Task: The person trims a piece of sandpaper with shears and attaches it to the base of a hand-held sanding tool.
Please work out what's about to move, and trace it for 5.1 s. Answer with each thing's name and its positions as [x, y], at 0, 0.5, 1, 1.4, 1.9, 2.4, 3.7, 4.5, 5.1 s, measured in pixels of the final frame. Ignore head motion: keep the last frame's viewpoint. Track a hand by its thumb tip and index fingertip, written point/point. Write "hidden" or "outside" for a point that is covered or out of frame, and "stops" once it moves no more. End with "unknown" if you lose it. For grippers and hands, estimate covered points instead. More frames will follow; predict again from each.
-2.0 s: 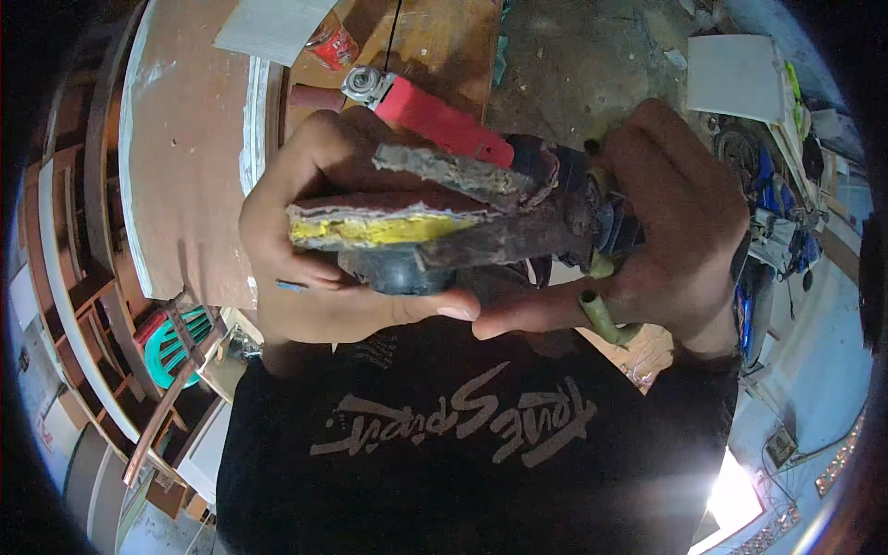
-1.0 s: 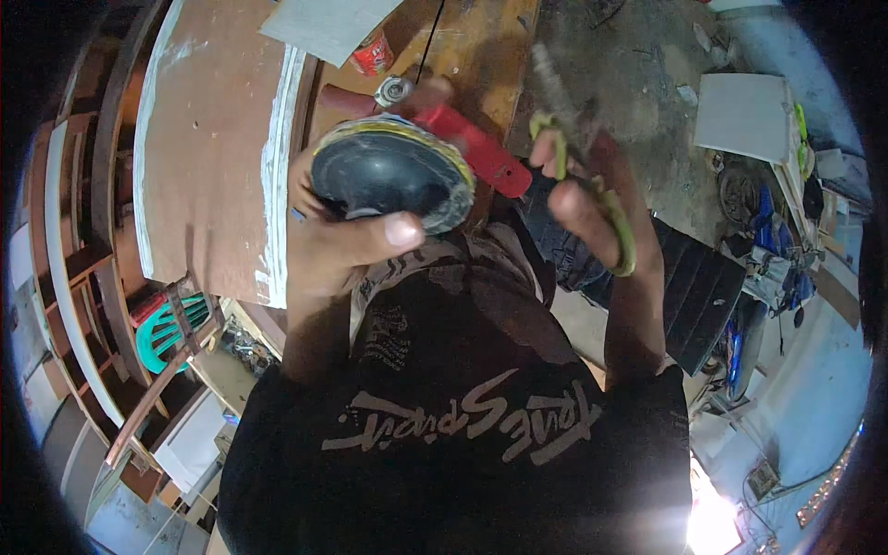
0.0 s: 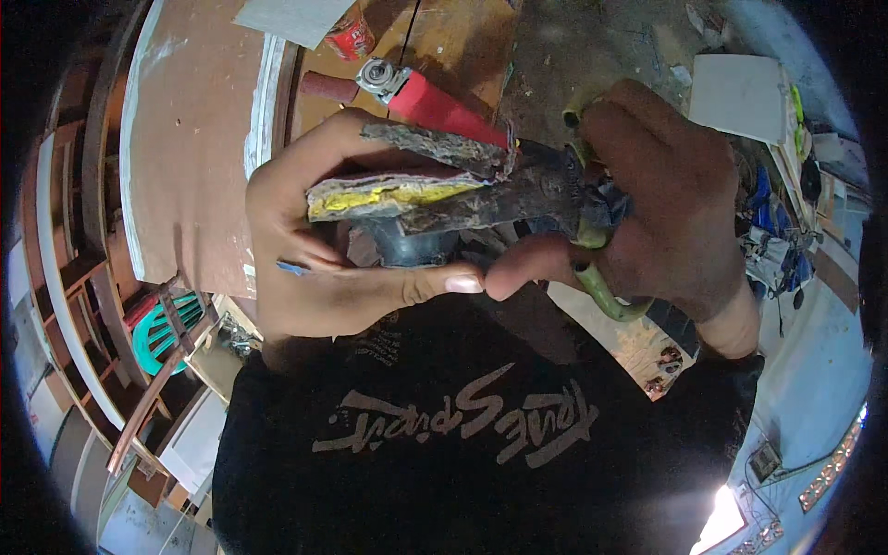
round black and yellow sanding pad with sandpaper: [402, 208] [413, 199] [426, 183] [438, 193] [439, 199] [442, 186] [450, 185] [441, 187] [453, 210]
metal shears with yellow-green handles: [544, 187] [549, 180] [562, 166] [577, 189] [573, 189] [563, 172] [585, 173] [583, 177] [590, 186]
left hand: [471, 290]/[448, 150] [484, 286]/[456, 130] [487, 295]/[476, 146] [496, 287]/[498, 153] [495, 268]/[492, 154] [493, 262]/[488, 142] [508, 302]/[455, 140] [487, 298]/[424, 128] [480, 305]/[457, 154]
right hand: [514, 291]/[585, 145] [505, 289]/[560, 106] [528, 285]/[589, 103] [549, 285]/[617, 133] [538, 290]/[601, 117] [520, 287]/[572, 104] [533, 301]/[594, 102] [524, 277]/[610, 132] [564, 316]/[599, 91]

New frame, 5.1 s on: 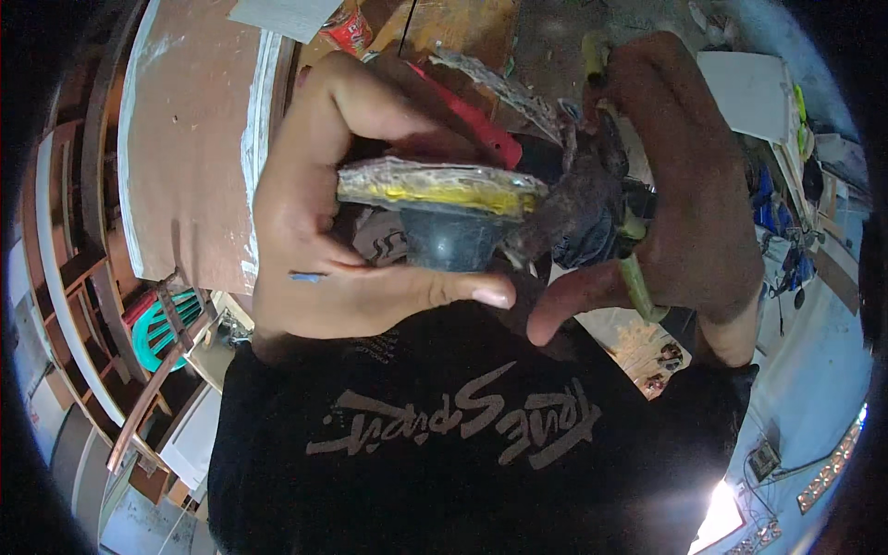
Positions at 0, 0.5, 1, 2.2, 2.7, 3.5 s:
round black and yellow sanding pad with sandpaper: [444, 205] [440, 203] [436, 186] [329, 140] [308, 176] [327, 158]
metal shears with yellow-green handles: [588, 180] [600, 201] [585, 183] [534, 174] [495, 224] [701, 143]
left hand: [475, 303]/[445, 148] [489, 341]/[421, 112] [481, 304]/[414, 112] [351, 190]/[334, 64] [335, 344]/[302, 69] [372, 208]/[345, 61]
right hand: [562, 315]/[596, 81] [568, 346]/[621, 104] [553, 316]/[616, 154] [498, 191]/[562, 173] [480, 253]/[515, 219] [676, 121]/[672, 120]

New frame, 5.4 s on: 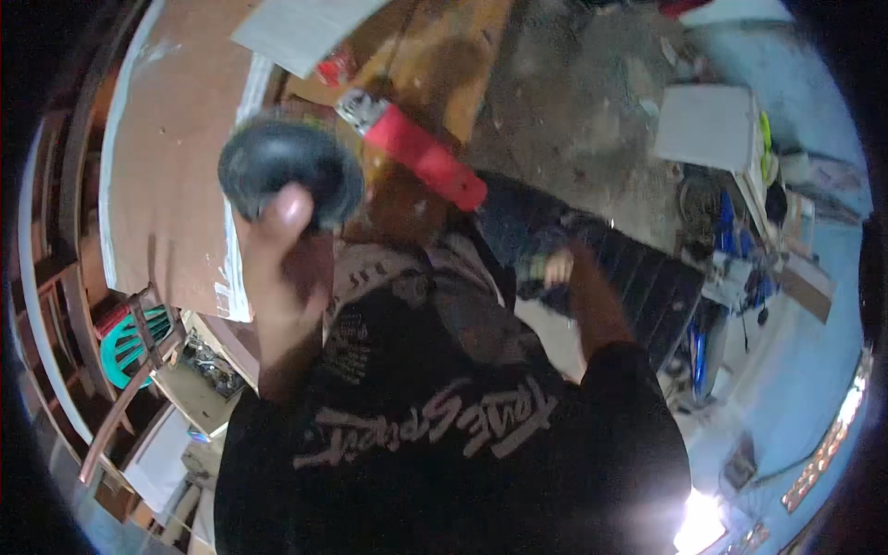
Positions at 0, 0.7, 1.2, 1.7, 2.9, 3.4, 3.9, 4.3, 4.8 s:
round black and yellow sanding pad with sandpaper: [291, 169] [407, 184] [396, 191] [406, 230] [429, 205] stops
metal shears with yellow-green handles: [544, 266] [567, 222] [513, 217] [536, 233] [557, 214] [553, 205] [547, 215] [543, 212] [541, 208]
left hand: [279, 195]/[282, 135] [440, 270]/[388, 141] [428, 263]/[373, 132] [463, 288]/[393, 162] [500, 272]/[409, 152] [483, 280]/[423, 121] [485, 275]/[417, 151] [483, 265]/[408, 156] [482, 277]/[426, 132]
right hand: [551, 262]/[553, 265] [559, 319]/[545, 208] [467, 340]/[533, 206] [483, 356]/[552, 190] [510, 336]/[581, 187] [509, 328]/[566, 175] [497, 320]/[567, 164] [500, 305]/[568, 157] [493, 299]/[566, 174]

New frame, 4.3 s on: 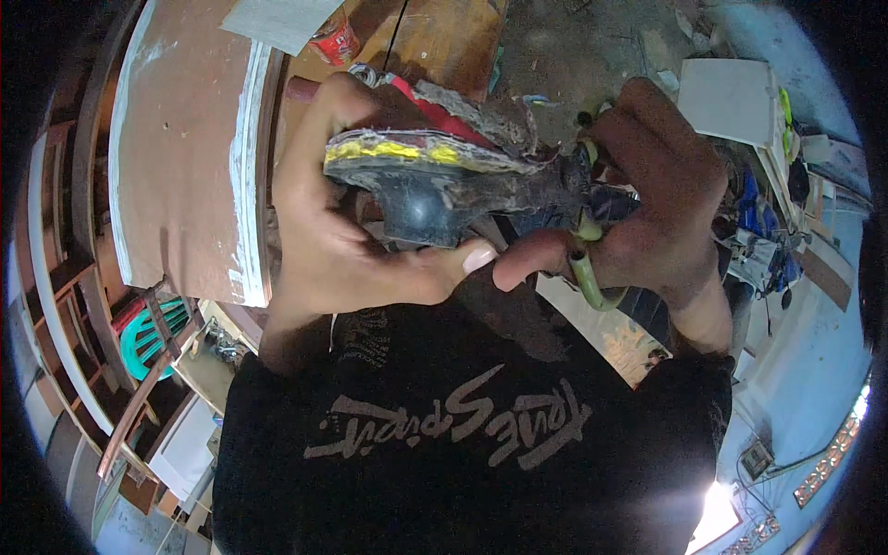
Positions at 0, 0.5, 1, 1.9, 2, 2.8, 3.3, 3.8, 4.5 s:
round black and yellow sanding pad with sandpaper: [423, 178] [430, 177] [435, 178] [429, 201] [432, 184] [429, 190] [430, 195] [418, 169] [411, 172]
metal shears with yellow-green handles: [558, 180] [556, 177] [562, 177] [556, 196] [552, 186] [553, 194] [542, 199] [554, 183] [551, 185]
left hand: [489, 238]/[403, 123] [490, 253]/[423, 97] [475, 244]/[423, 130] [465, 243]/[408, 151] [463, 234]/[413, 151] [447, 227]/[416, 146] [455, 229]/[413, 152] [474, 254]/[412, 103] [470, 291]/[404, 114]
right hand: [513, 285]/[583, 120] [506, 278]/[582, 139] [511, 278]/[575, 145] [508, 297]/[576, 141] [506, 294]/[574, 140] [508, 282]/[580, 137] [498, 287]/[570, 144] [506, 266]/[578, 139] [498, 294]/[586, 151]

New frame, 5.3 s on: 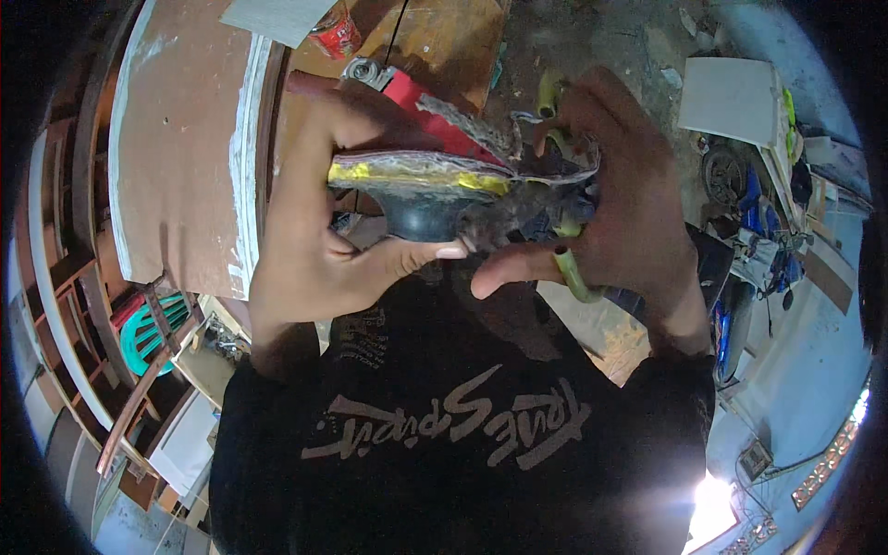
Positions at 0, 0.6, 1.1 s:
round black and yellow sanding pad with sandpaper: [420, 189] [341, 153] [357, 195]
metal shears with yellow-green handles: [538, 191] [571, 94] [497, 155]
left hand: [455, 264]/[383, 144] [372, 191]/[327, 97] [400, 254]/[361, 133]
right hand: [488, 285]/[561, 137] [548, 170]/[547, 106] [495, 294]/[501, 83]

